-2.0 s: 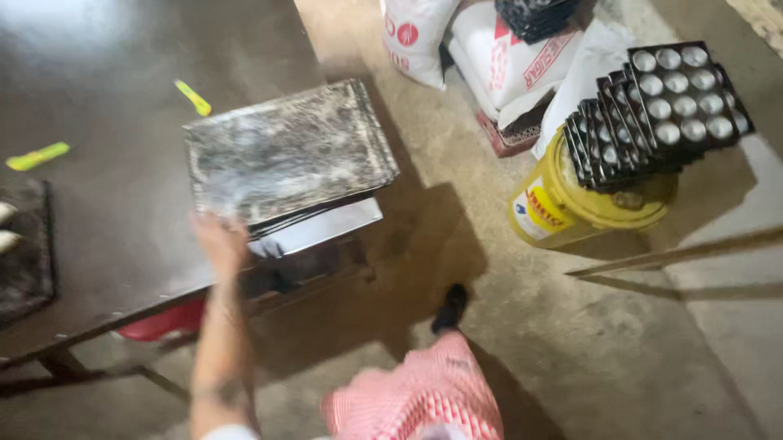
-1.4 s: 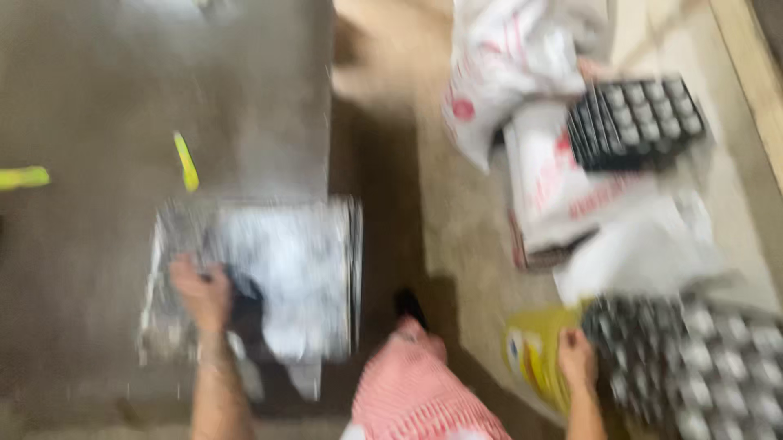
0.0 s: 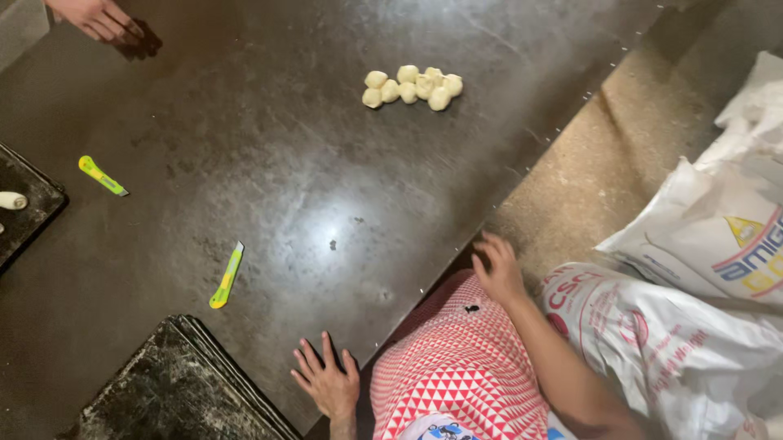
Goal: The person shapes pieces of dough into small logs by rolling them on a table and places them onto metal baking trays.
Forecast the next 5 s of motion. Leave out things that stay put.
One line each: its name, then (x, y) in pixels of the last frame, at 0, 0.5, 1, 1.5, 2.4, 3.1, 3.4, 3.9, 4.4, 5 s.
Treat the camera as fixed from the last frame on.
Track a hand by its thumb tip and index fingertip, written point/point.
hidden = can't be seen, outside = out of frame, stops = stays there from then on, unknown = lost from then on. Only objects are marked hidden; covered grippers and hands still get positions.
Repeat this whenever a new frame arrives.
yellow-green utility knife: (226, 276) (231, 265) (226, 181) stops
piece of dough: hidden hidden hidden hidden (318, 323) (318, 326) (286, 351) (284, 340) (286, 344) (292, 345)
piece of dough: hidden hidden hidden hidden (323, 299) (346, 295) (360, 260) (361, 246) (364, 257) hidden
left hand: (345, 352)/(322, 333) (246, 281)/(205, 289) (368, 236)/(341, 225) (377, 288)/(363, 276) (333, 320)/(324, 309) (320, 330)/(302, 313) (315, 357)/(283, 343) (289, 326)/(271, 333) (284, 285)/(283, 301) (291, 298)/(289, 311)
right hand: (476, 259)/(478, 247) (441, 127)/(453, 93) (457, 109)/(464, 104) (373, 283)/(374, 278) (509, 131)/(529, 96) (356, 297)/(342, 287) (378, 290)/(355, 268) (363, 256)/(367, 248) (318, 238)/(333, 240) (336, 247)/(350, 248)

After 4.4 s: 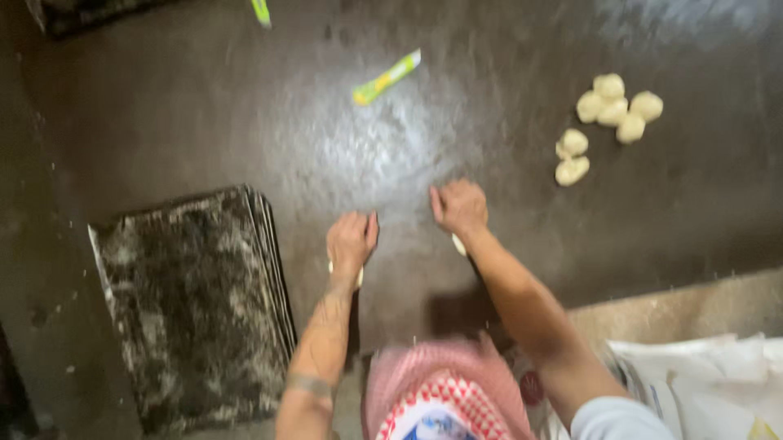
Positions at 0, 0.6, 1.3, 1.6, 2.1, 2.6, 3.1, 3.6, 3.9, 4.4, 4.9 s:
piece of dough: (345, 273) (348, 275) (347, 293) (347, 300) (342, 268) (326, 242) (326, 275) (333, 287) (336, 294) (342, 305) (341, 272)
piece of dough: (464, 242) hidden hidden (482, 268) (482, 226) (483, 199) (473, 237) (475, 234) (477, 233) (479, 231) (474, 223)
left hand: (372, 214)/(362, 229) (371, 231)/(362, 242) (377, 241)/(363, 247) (379, 312)/(364, 279) (380, 236)/(354, 205) (337, 207)/(307, 179) (335, 287)/(322, 277) (353, 232)/(324, 208) (344, 220)/(325, 196) (378, 265)/(356, 237) (354, 268)/(331, 244)
right hand: (431, 191)/(443, 202) (444, 214)/(455, 223) (453, 224)/(461, 221) (459, 297)/(466, 259) (438, 211)/(453, 171) (466, 161)/(493, 123) (472, 254)/(476, 239) (458, 187)/(478, 158) (443, 190)/(455, 160) (465, 228)/(485, 200) (468, 236)/(490, 207)

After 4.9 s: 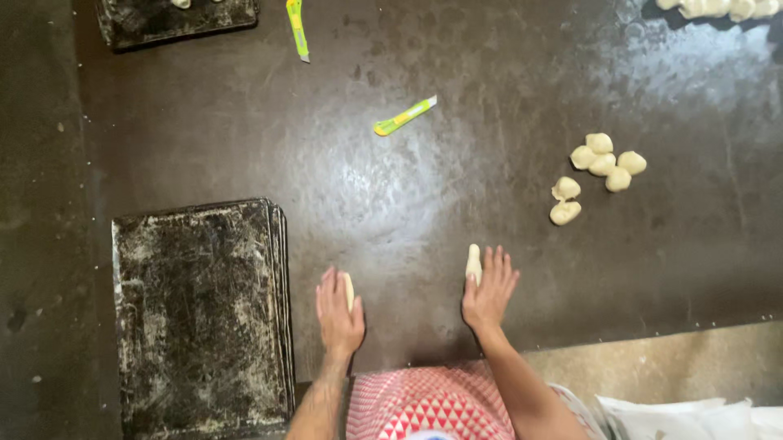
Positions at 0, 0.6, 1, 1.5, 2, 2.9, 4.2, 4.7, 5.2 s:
piece of dough: (346, 299) (343, 315) (341, 326) (343, 328) (345, 334) hidden (151, 265) (171, 244) (144, 253)
piece of dough: (475, 268) (475, 292) (475, 310) (476, 308) (476, 312) hidden (347, 325) (231, 236) (231, 236)
left hand: (359, 297)/(340, 271) (358, 294)/(346, 268) (360, 266)/(347, 274) (364, 275)/(348, 282) (369, 290)/(354, 291) (353, 295)/(338, 300) (176, 259)/(153, 257) (195, 245)/(172, 227) (244, 272)/(234, 260)
right hand: (468, 280)/(491, 255) (461, 266)/(471, 241) (451, 251)/(461, 258) (455, 263)/(464, 265) (461, 273)/(470, 275) (448, 278)/(457, 278) (345, 328)/(348, 309) (254, 248)/(253, 207) (508, 303)/(527, 282)

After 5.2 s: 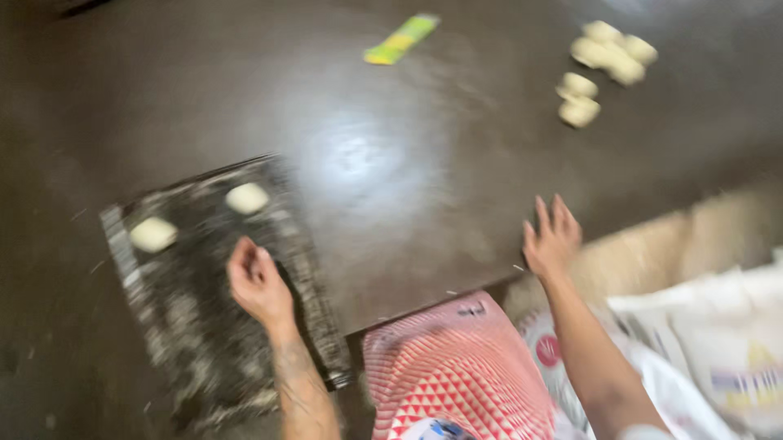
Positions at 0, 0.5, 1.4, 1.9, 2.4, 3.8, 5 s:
piece of dough: (576, 87) (576, 87) (387, 276) (379, 254) (403, 262) hidden (355, 214)
piece of dough: (579, 111) (579, 111) (531, 233) (519, 209) (517, 219) hidden (518, 163)
left hand: (263, 251)/(248, 241) (542, 157)/(573, 119) (384, 293)/(377, 269) (387, 261)/(369, 249) (410, 200)/(402, 213) (399, 235)/(384, 238) (353, 174)/(325, 149)
right hand: (529, 227)/(544, 203) (548, 163)/(576, 131) (502, 250)/(508, 225) (503, 215)/(509, 198) (471, 176)/(485, 185) (485, 209)/(488, 188) (493, 139)/(509, 103)

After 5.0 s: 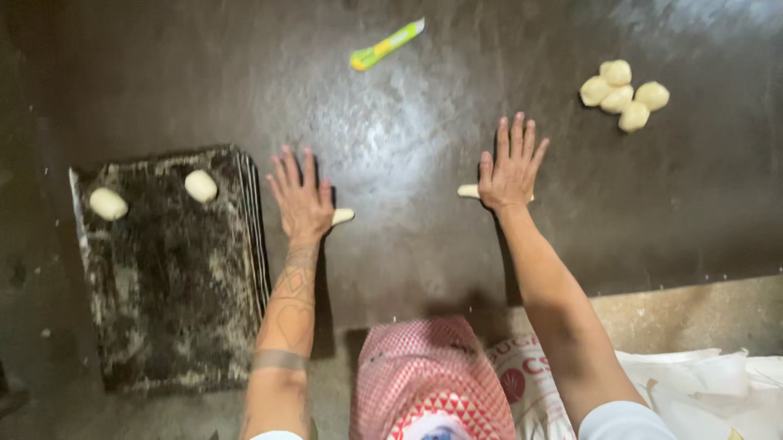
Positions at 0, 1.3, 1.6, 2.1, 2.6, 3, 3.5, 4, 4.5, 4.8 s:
piece of dough: (321, 218) hidden hidden (337, 257) (338, 261) (336, 264) (333, 255) (334, 258) (332, 251) (333, 259)
piece of dough: (494, 193) hidden hidden (482, 230) (484, 236) (488, 232) (487, 236) (495, 244) (489, 236) (488, 229)
left hand: (327, 177)/(305, 148) (345, 226)/(323, 201) (366, 234)/(339, 206) (361, 248)/(332, 222) (365, 270)/(342, 241) (361, 266)/(339, 237) (357, 257)/(336, 230) (357, 259)/(337, 230) (356, 255)/(336, 228) (358, 252)/(333, 224)
right hand: (479, 162)/(502, 126) (474, 186)/(485, 165) (462, 206)/(477, 177) (476, 234)/(503, 205) (464, 250)/(480, 217) (472, 240)/(482, 207) (497, 230)/(493, 222) (467, 237)/(498, 207) (509, 217)/(525, 194) (492, 228)/(504, 198)

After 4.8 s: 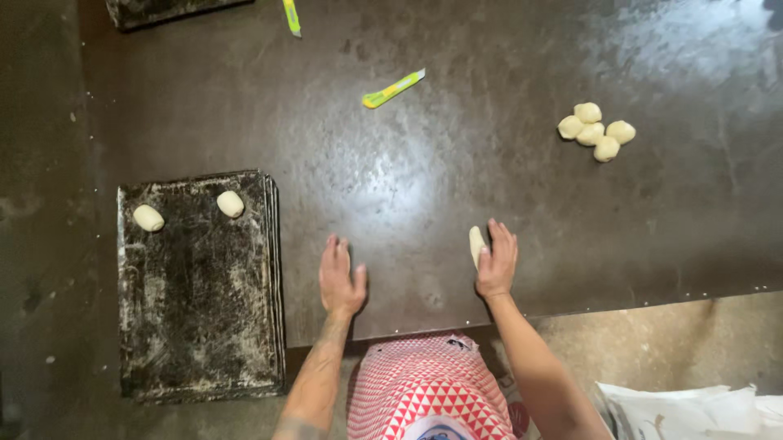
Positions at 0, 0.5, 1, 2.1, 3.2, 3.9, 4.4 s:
piece of dough: (338, 274) (340, 285) (341, 297) hidden hidden (289, 292) (182, 270)
piece of dough: (478, 249) (477, 238) (485, 283) hidden (478, 278) (456, 295) (242, 261)
left hand: (360, 268)/(339, 242) (351, 260)/(340, 238) (357, 236)/(345, 248) (363, 257)/(345, 262) (364, 274)/(349, 271) (295, 303)/(278, 282) (198, 273)/(170, 266)
right hand: (482, 249)/(492, 222) (466, 254)/(466, 225) (452, 231)/(466, 236) (471, 244)/(479, 249) (468, 267)/(480, 267) (443, 299)/(458, 280) (240, 272)/(235, 246)

